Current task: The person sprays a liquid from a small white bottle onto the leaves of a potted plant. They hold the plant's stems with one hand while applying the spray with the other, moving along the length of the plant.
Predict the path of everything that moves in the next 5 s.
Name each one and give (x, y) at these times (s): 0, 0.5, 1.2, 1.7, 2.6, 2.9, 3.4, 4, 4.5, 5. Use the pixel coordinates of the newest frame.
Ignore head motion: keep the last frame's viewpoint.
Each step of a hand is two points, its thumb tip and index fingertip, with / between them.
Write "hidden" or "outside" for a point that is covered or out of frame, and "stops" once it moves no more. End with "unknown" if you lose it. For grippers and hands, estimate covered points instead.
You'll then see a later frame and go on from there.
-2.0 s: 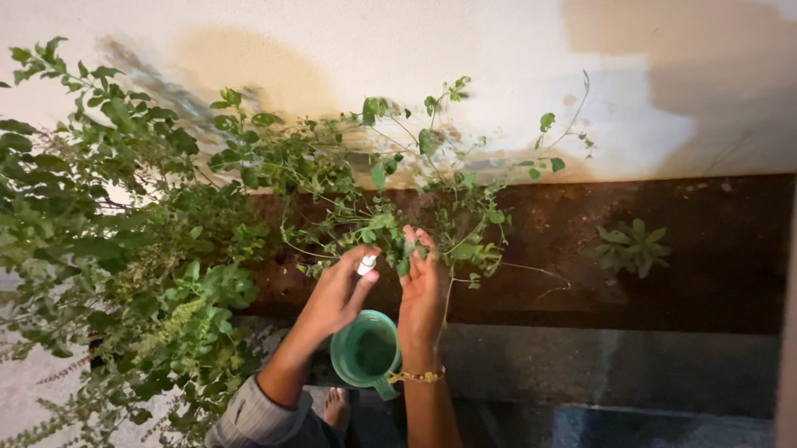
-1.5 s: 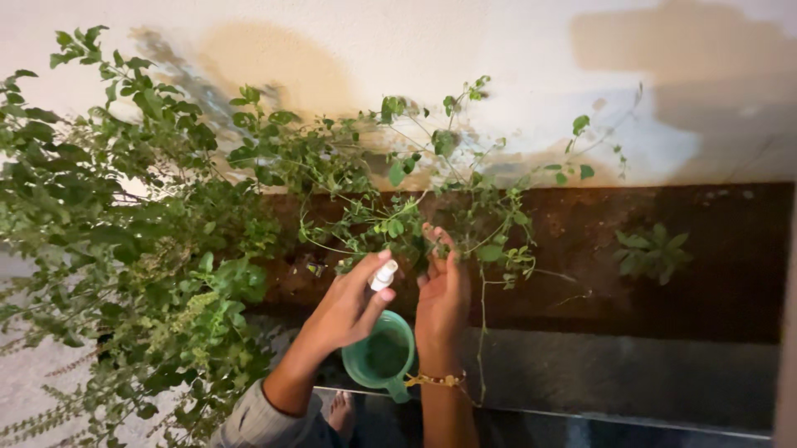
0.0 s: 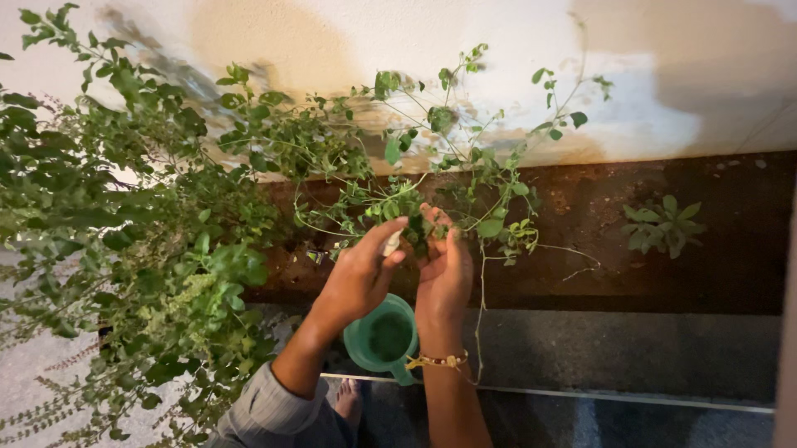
small white spray bottle: (390, 246) (382, 241) (404, 249) (399, 244) (395, 243) (400, 244) (411, 254) (363, 232) (399, 242) (383, 242)
left hand: (399, 254)/(400, 224) (392, 250)/(392, 218) (415, 253)/(416, 227) (411, 250)/(412, 223) (401, 249)/(407, 221) (406, 251)/(412, 224) (417, 262)/(425, 234) (368, 239)/(367, 211) (399, 257)/(405, 220) (389, 248)/(392, 222)

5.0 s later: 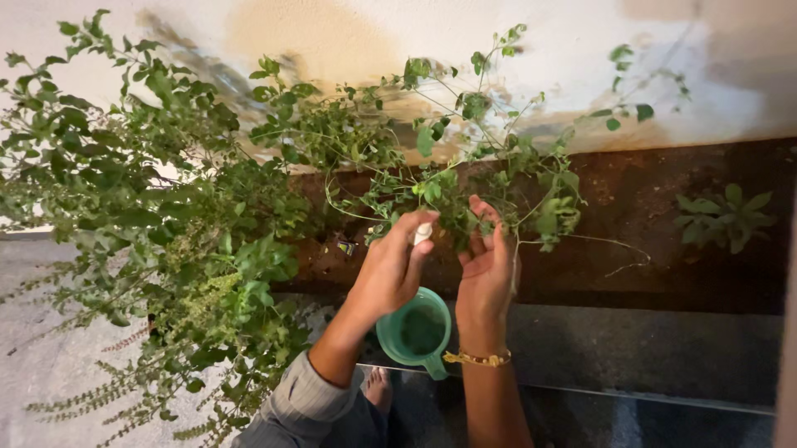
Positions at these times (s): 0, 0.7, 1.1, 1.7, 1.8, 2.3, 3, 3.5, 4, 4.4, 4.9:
small white spray bottle: (421, 235) (428, 237) (427, 234) (432, 233) (430, 229) (434, 251) (427, 237) (436, 242) (432, 239) (435, 242) (435, 231)
left hand: (427, 242)/(429, 214) (433, 242)/(439, 217) (434, 243)/(435, 209) (441, 246)/(438, 207) (439, 245)/(435, 201) (443, 264)/(452, 225) (439, 241)/(438, 215) (447, 248)/(448, 220) (442, 248)/(441, 215) (445, 250)/(444, 218) (442, 243)/(443, 210)

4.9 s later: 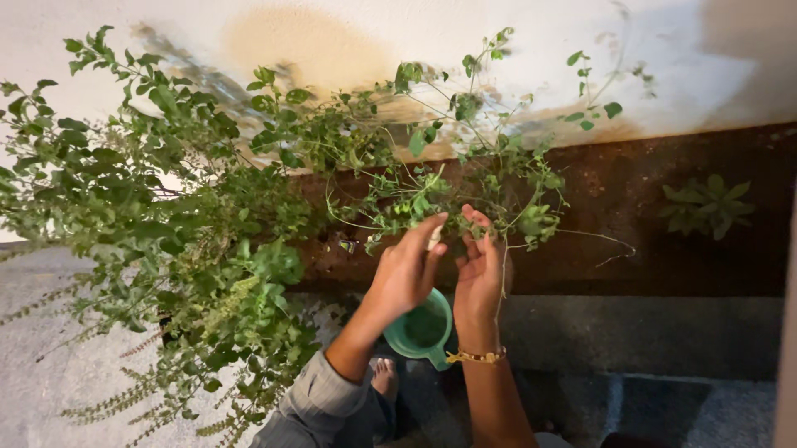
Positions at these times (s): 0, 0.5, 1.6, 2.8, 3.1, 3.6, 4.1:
small white spray bottle: (433, 238) (416, 234) (441, 241) (434, 242) (432, 236) (437, 247) (381, 219)
left hand: (440, 248)/(440, 217) (426, 238)/(420, 212) (451, 257)/(448, 216) (444, 249)/(442, 218) (439, 244)/(436, 214) (446, 253)/(447, 225) (392, 228)/(383, 197)
right hand: (491, 235)/(478, 215) (494, 235)/(480, 216) (483, 231)/(472, 210) (491, 228)/(471, 204) (491, 231)/(479, 203) (492, 233)/(477, 206) (486, 245)/(497, 242)

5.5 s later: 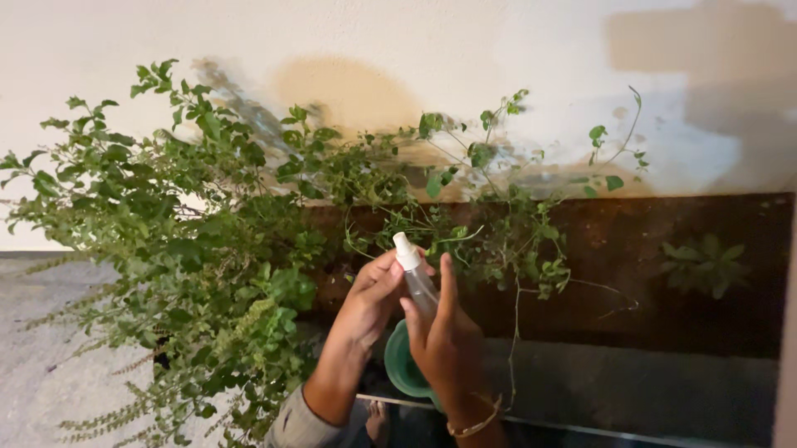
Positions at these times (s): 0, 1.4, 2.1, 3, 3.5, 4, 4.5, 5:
small white spray bottle: (418, 281) (429, 289) (434, 281) (430, 283) (437, 288) (439, 285) (434, 290) (439, 281)
left hand: (398, 263)/(424, 252) (410, 251)/(425, 239) (409, 250)/(433, 245) (404, 250)/(432, 249) (395, 244)/(425, 246) (393, 240)/(426, 245) (421, 272)/(430, 244) (412, 267)/(425, 233)
right hand: (406, 301)/(450, 254) (423, 298)/(427, 257) (431, 291)/(435, 251) (428, 295)/(432, 253) (433, 292)/(441, 252) (430, 294)/(446, 250) (428, 290)/(436, 253) (426, 281)/(444, 246)

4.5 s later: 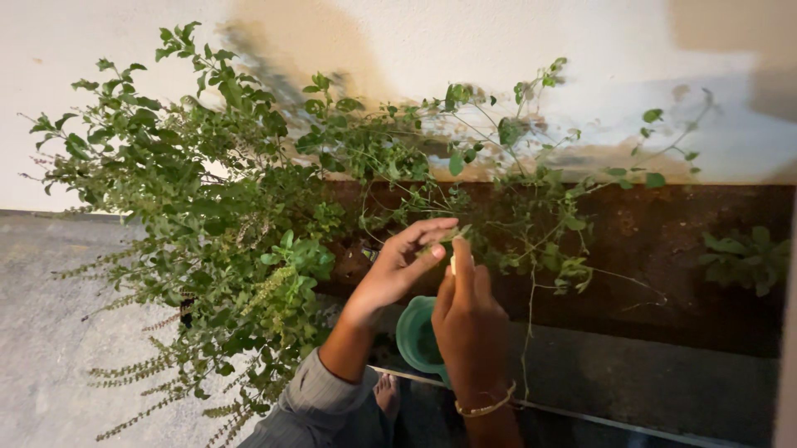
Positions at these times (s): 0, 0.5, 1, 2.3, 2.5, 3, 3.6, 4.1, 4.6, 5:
small white spray bottle: (456, 270) (462, 260) (469, 261) (448, 266) (458, 259) (461, 256) (454, 254) (433, 264) (459, 267) (459, 269)
left hand: (441, 251)/(453, 223) (433, 246)/(449, 211) (431, 239)/(450, 229) (427, 235)/(437, 210) (420, 237)/(434, 210) (412, 291)/(405, 289) (441, 250)/(419, 214) (445, 264)/(448, 232) (416, 250)/(402, 229) (435, 271)/(414, 213)
right hand: (449, 270)/(460, 232) (448, 260)/(470, 224) (453, 263)/(477, 227) (435, 267)/(453, 230) (447, 262)/(467, 229) (443, 257)/(477, 223) (442, 262)/(469, 219) (426, 281)/(441, 231) (450, 275)/(473, 232) (449, 269)/(471, 235)

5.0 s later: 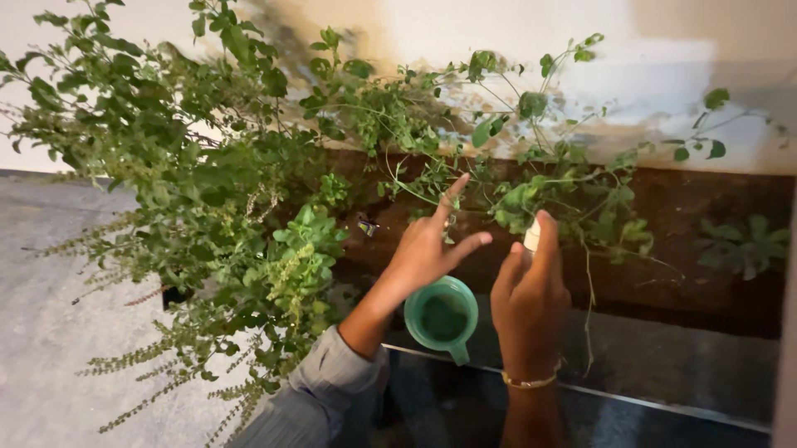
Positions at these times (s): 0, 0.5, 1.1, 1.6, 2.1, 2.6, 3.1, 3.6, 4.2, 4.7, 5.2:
left hand: (482, 244)/(457, 182) (493, 228)/(494, 202) (492, 222)/(495, 209) (488, 218)/(489, 189) (503, 242)/(497, 188) (490, 225)/(493, 195) (495, 226)/(501, 202) (502, 229)/(508, 207) (502, 231)/(506, 207) (497, 225)/(498, 210) (492, 222)/(499, 208)
right hand: (518, 244)/(547, 210) (502, 248)/(528, 213) (511, 252)/(535, 212) (505, 249)/(527, 214) (505, 245)/(528, 208) (522, 254)/(554, 220) (521, 248)/(542, 212) (525, 244)/(552, 208) (524, 243)/(545, 212) (526, 241)/(553, 208) (521, 243)/(542, 208)

